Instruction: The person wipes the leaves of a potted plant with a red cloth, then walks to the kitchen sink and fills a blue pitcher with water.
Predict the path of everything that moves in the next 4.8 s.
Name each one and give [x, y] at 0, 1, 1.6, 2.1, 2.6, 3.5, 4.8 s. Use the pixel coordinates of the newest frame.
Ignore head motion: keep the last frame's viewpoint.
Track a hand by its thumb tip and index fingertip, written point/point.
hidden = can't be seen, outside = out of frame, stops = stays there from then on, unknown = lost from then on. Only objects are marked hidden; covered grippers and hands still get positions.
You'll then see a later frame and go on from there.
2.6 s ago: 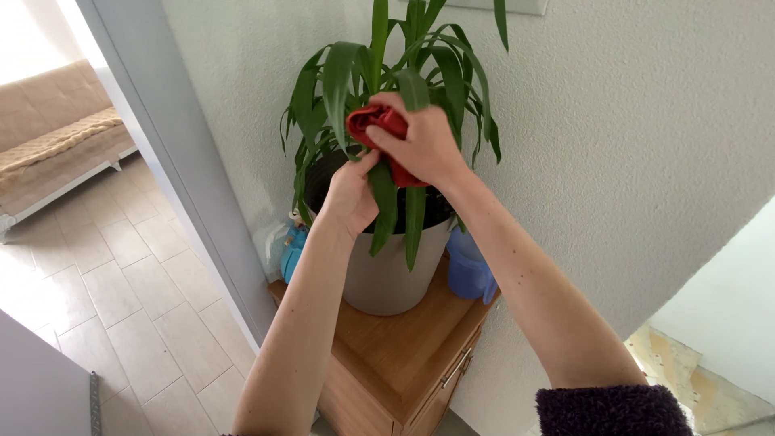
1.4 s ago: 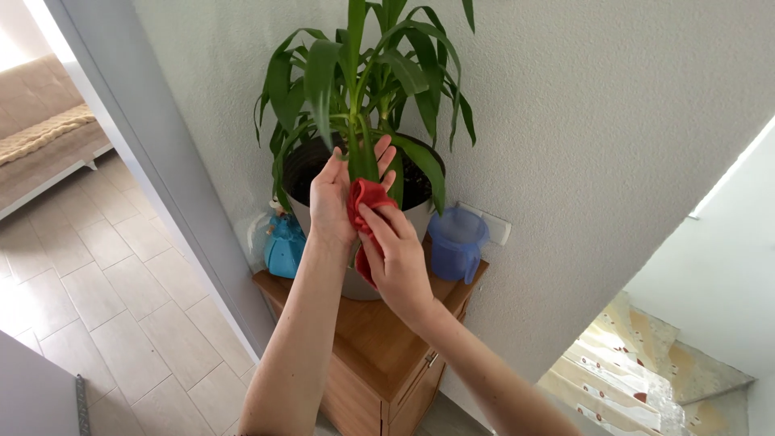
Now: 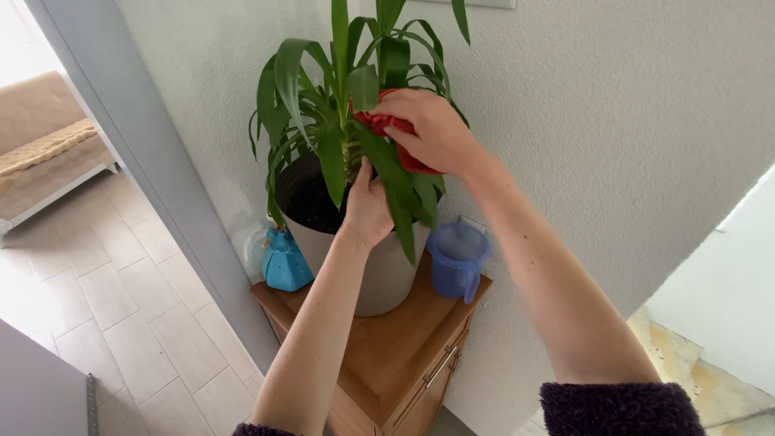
red cloth: [390, 128] [408, 187] [432, 241] [425, 174] [436, 217] [506, 261] [421, 39]
left hand: [368, 157]/[407, 154] [369, 167]/[393, 161] [395, 171]/[406, 163] [396, 186]/[418, 176] [401, 190]/[422, 177] [419, 198]/[406, 181] [376, 87]/[410, 81]
right hand: [380, 123]/[370, 110] [403, 207]/[398, 185] [434, 249]/[430, 229] [424, 195]/[413, 169] [428, 241]/[422, 221] [524, 247]/[514, 233] [415, 34]/[382, 26]

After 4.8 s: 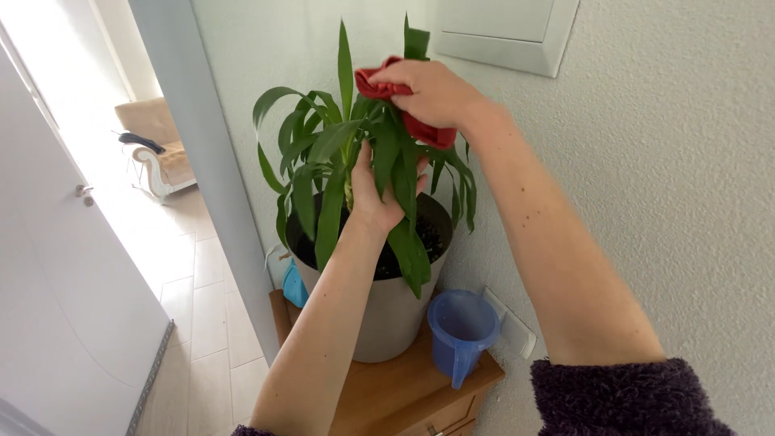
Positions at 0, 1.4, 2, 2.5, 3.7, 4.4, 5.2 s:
red cloth: [406, 102] [384, 237] [414, 246] [372, 107] [336, 217] [430, 299] [452, 268]
left hand: [364, 141]/[406, 140] [371, 177]/[384, 191] [384, 162]/[377, 166] [320, 151]/[354, 143] [313, 173]/[350, 172] [338, 178]/[361, 164] [329, 269]/[283, 251]
right hand: [398, 97]/[366, 86] [391, 255]/[360, 232] [415, 244]/[394, 211] [368, 99]/[325, 69] [353, 243]/[308, 221] [405, 280]/[384, 277] [430, 274]/[440, 254]

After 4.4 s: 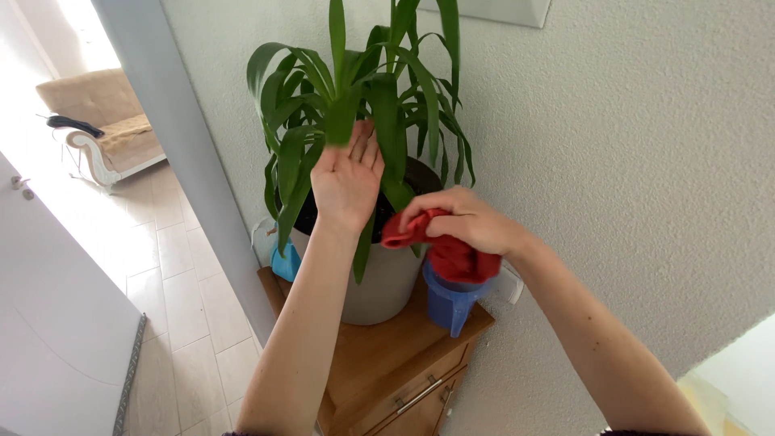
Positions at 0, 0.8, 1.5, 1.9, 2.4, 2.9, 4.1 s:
red cloth: [446, 245] [450, 221] [435, 236] [441, 233] [419, 254] [411, 259] [441, 239]
left hand: [338, 137]/[360, 122] [331, 233]/[282, 219] [310, 232]/[275, 212] [290, 214]/[290, 206] [287, 199]/[286, 178] [257, 206]/[276, 198] [396, 260]/[386, 247]
right hand: [421, 230]/[400, 229] [430, 229]/[437, 210] [417, 238]/[433, 230] [388, 252]/[410, 248] [355, 258]/[383, 256] [394, 256]/[412, 226] [415, 246]/[441, 217]

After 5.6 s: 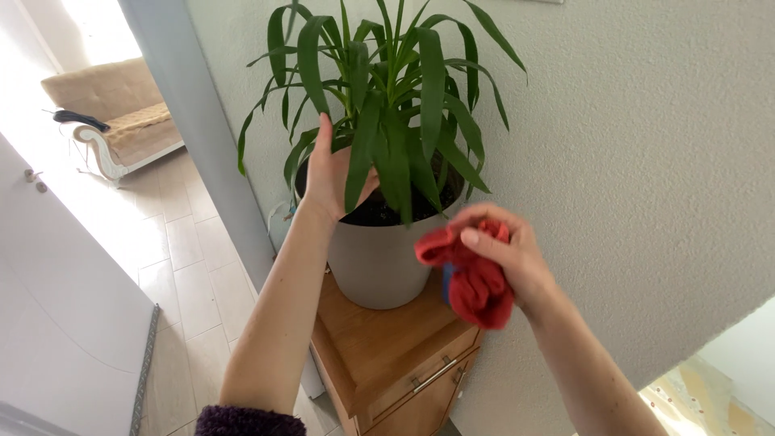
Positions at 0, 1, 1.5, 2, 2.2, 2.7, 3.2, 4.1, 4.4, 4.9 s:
red cloth: [470, 269] [379, 118] [384, 150] [403, 196] [410, 207] [432, 266] [399, 154] [411, 218] [437, 232] [514, 61]
left hand: [319, 115]/[389, 129] [352, 130]/[397, 125] [358, 165]/[386, 161] [366, 153]/[415, 156] [380, 148]/[421, 158] [402, 158]/[409, 152] [396, 186]/[402, 171] [398, 184]/[417, 181] [401, 181]/[383, 152] [413, 76]/[407, 64]
right hand: [457, 237]/[450, 222] [385, 122]/[353, 106] [397, 183]/[371, 156] [404, 231]/[382, 190] [403, 244]/[387, 202] [434, 267]/[419, 238] [402, 175]/[384, 141] [404, 248]/[398, 224] [438, 242]/[434, 223] [537, 19]/[519, 2]

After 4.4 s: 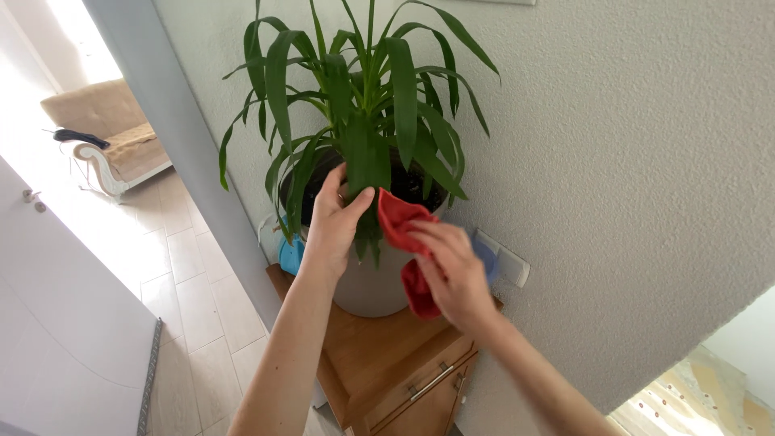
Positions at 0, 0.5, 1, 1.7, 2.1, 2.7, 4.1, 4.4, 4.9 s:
red cloth: [412, 242] [473, 67] [424, 107] [406, 133] [417, 176] [467, 268] [443, 149] [438, 145] [458, 197]
left hand: [373, 191]/[356, 162] [375, 86]/[373, 73] [359, 79]/[389, 83] [351, 107]/[407, 97] [358, 110]/[409, 98] [374, 137]/[387, 124] [408, 116]/[432, 117] [399, 131]/[425, 123] [395, 132]/[428, 122]
right hand: [413, 252]/[408, 233] [492, 24]/[474, 7] [397, 69]/[370, 67] [408, 158]/[401, 123] [415, 205]/[412, 169] [475, 243]/[471, 222] [416, 130]/[400, 112] [428, 153]/[419, 136] [462, 184]/[453, 174]

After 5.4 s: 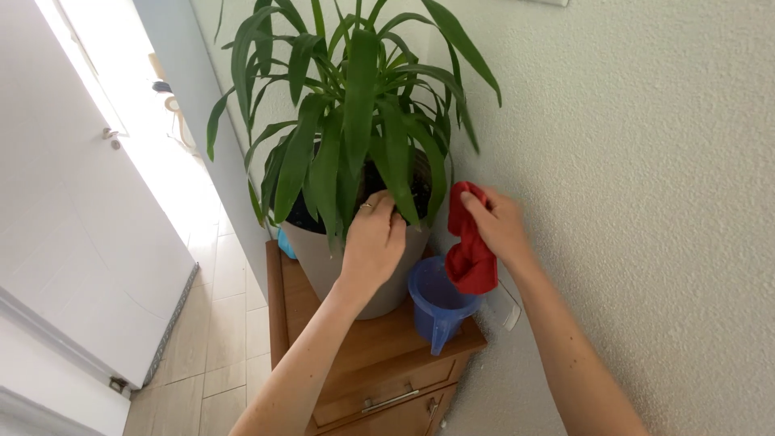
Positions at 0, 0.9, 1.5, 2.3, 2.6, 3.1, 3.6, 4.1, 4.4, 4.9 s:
red cloth: [469, 240] [462, 245] [424, 262] [339, 248] [324, 248] [341, 296] [363, 285] [383, 301] [395, 286] [399, 265]
left hand: [396, 214]/[396, 197] [397, 234]/[389, 239] [354, 241]/[342, 245] [306, 209]/[295, 230] [290, 207]/[288, 224] [281, 221]/[289, 213] [363, 358]/[333, 272] [384, 291]/[379, 263] [410, 233]/[401, 218] [351, 132]/[356, 107]
right hand: [465, 196]/[465, 205] [424, 220]/[442, 217] [389, 239]/[411, 226] [329, 245]/[352, 250] [313, 247]/[337, 255] [323, 244]/[340, 227] [413, 227]/[411, 219] [415, 284]/[413, 249] [382, 282]/[431, 233] [387, 267]/[411, 235]

